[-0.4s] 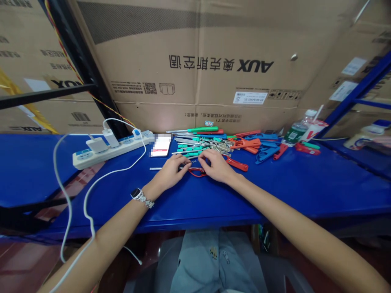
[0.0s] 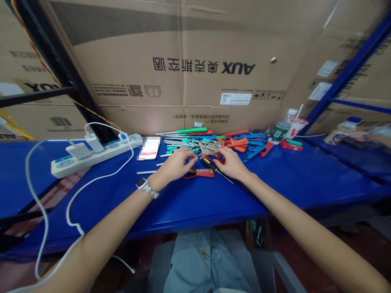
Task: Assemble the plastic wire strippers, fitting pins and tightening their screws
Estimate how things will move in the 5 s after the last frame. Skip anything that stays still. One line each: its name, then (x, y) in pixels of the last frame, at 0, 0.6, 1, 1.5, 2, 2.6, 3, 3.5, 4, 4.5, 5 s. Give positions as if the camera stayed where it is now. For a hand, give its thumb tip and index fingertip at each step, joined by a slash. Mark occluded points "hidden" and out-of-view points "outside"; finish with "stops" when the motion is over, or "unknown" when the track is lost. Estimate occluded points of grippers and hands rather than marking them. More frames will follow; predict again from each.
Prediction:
red tool body with long metal tube: (188, 173) (188, 173) (188, 173) (188, 173) (184, 173) (186, 173) (186, 173) (184, 173) (187, 165) (185, 160) (164, 156)
red plastic handle cover: (220, 159) (215, 155) (195, 149) (192, 160) (192, 170) (194, 171) (195, 172) (188, 172) (190, 166) (189, 163) (151, 173)
left hand: (196, 158)/(196, 163) (200, 152)/(199, 157) (195, 157)/(193, 143) (189, 167)/(187, 160) (189, 178)/(187, 170) (191, 179)/(189, 171) (191, 179)/(188, 171) (190, 179)/(190, 170) (182, 163)/(175, 158) (187, 144)/(190, 156) (178, 141)/(173, 149)
right hand: (214, 160)/(212, 157) (217, 158)/(215, 159) (202, 152)/(199, 154) (197, 168)/(195, 162) (199, 176)/(198, 169) (199, 177)/(198, 170) (198, 177)/(199, 172) (189, 180)/(191, 170) (191, 171)/(192, 167) (186, 171)/(187, 162) (194, 155)/(191, 156)

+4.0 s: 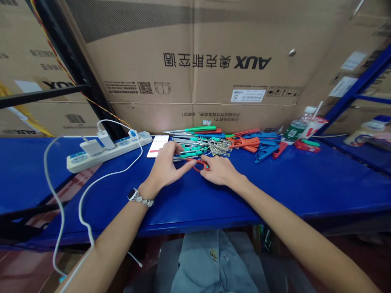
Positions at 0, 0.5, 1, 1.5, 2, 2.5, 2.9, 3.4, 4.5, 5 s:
red tool body with long metal tube: (197, 164) (194, 158) (174, 154) (183, 154) (181, 159) (180, 161) (184, 160) (181, 161) (193, 157) (192, 160)
red plastic handle cover: (204, 165) (200, 164) (167, 175) (160, 176) (153, 177) (151, 176) (153, 175) (151, 175) (163, 174) (160, 175)
small green plastic collar: hidden hidden hidden hidden (225, 137) (218, 142) (223, 143) (219, 146) (203, 153) (199, 157)
left hand: (192, 161)/(185, 157) (198, 142)/(199, 154) (188, 139)/(183, 147) (192, 153)/(190, 157) (193, 158)/(189, 161) (191, 160)/(187, 162) (193, 159)/(190, 159) (191, 160)/(187, 161) (199, 159)/(196, 160) (197, 162)/(196, 152)
right hand: (201, 170)/(201, 166) (196, 170)/(196, 161) (203, 153)/(201, 154) (198, 151)/(199, 150) (225, 136)/(221, 140) (217, 144)/(213, 147) (223, 134)/(224, 146) (217, 141)/(222, 152) (202, 145)/(212, 161) (195, 160)/(199, 158)

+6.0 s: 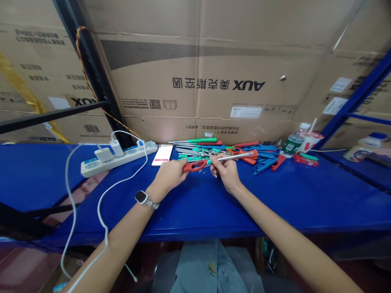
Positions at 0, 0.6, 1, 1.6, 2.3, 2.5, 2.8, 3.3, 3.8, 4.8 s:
red tool body with long metal tube: (198, 165) (206, 167) (210, 162) (198, 180) (195, 184) (195, 183) (191, 186) (188, 184) (185, 186) (185, 186)
red plastic handle cover: (189, 168) (199, 170) (205, 172) (205, 183) (210, 185) (209, 182) (204, 182) (202, 182) stops
small green plastic collar: (209, 162) (218, 158) (214, 151) hidden hidden hidden hidden hidden (174, 190) (174, 190)
black and yellow screwdriver: (227, 180) (227, 180) (227, 180) (227, 180) (225, 175) (224, 175) (226, 169) (216, 153) (217, 157) (221, 156)
left hand: (187, 170)/(186, 169) (195, 173)/(194, 175) (207, 182)/(211, 171) (199, 174)/(189, 183) (205, 190)/(204, 183) (203, 182)/(204, 181) (200, 177)/(197, 183) (203, 186)/(197, 182) (194, 169)/(192, 173) (203, 168)/(204, 166)
right hand: (211, 156)/(215, 162) (210, 155)/(213, 163) (201, 165)/(198, 164) (200, 189)/(200, 182) (218, 176)/(222, 171) (218, 175)/(220, 173) (217, 163)/(220, 163) (211, 148)/(217, 147) (209, 154)/(218, 152) (213, 151)/(219, 151)

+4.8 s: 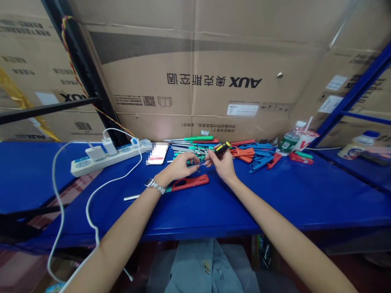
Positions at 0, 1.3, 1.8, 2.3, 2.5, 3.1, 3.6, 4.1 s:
left hand: (199, 167)/(199, 165) (200, 167)/(199, 168) (208, 179)/(204, 172) (204, 185)/(200, 180) stops
right hand: (208, 150)/(215, 149) (211, 146)/(216, 149) (211, 147)/(217, 150) (207, 151)/(212, 153) (204, 153)/(211, 154) (204, 153)/(210, 155) (201, 154)/(209, 157) (198, 156)/(206, 159)

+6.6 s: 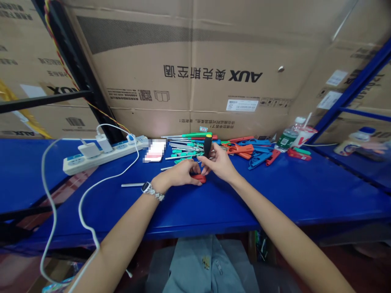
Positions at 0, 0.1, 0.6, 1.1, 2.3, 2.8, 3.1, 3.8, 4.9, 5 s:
left hand: (202, 184)/(197, 176) (203, 182)/(198, 177) (202, 170)/(200, 165) (215, 139)/(209, 138) (212, 135)/(218, 134) (212, 138)/(210, 139) (215, 137)/(207, 137) (213, 136)/(212, 138) (200, 177)/(201, 174) (200, 177)/(200, 174)
right hand: (196, 157)/(204, 152) (200, 153)/(202, 149) (196, 153)/(204, 152) (195, 152)/(200, 147) (196, 157)/(197, 156) (197, 155)/(200, 152) (195, 155)/(206, 157) (194, 156)/(200, 152) (198, 154)/(202, 155) (197, 155)/(206, 155)

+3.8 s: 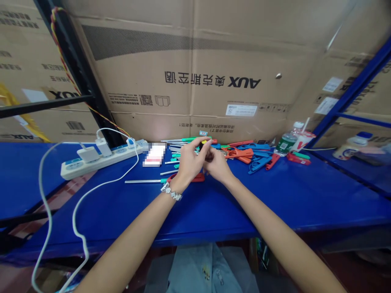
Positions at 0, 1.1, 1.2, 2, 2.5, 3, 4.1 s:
red tool body with long metal tube: (177, 179) (178, 182) (178, 182) (178, 181) (177, 181) (190, 173) (195, 140)
red plastic handle cover: (197, 177) (195, 177) (194, 178) (195, 177) (191, 178) (202, 172) (208, 140)
black and yellow screwdriver: (205, 152) (204, 154) (205, 155) (209, 154) (215, 175) (217, 181) (217, 181)
left hand: (213, 140)/(212, 141) (200, 181)/(200, 178) (200, 181)/(200, 178) (200, 181)/(198, 177) (187, 186)/(185, 174) (195, 178)/(198, 167) (199, 149)/(200, 151)
right hand: (194, 160)/(200, 156) (198, 159)/(202, 159) (197, 159)/(206, 159) (196, 157)/(209, 157) (211, 176)/(217, 179) (207, 180)/(202, 168) (216, 145)/(210, 141)

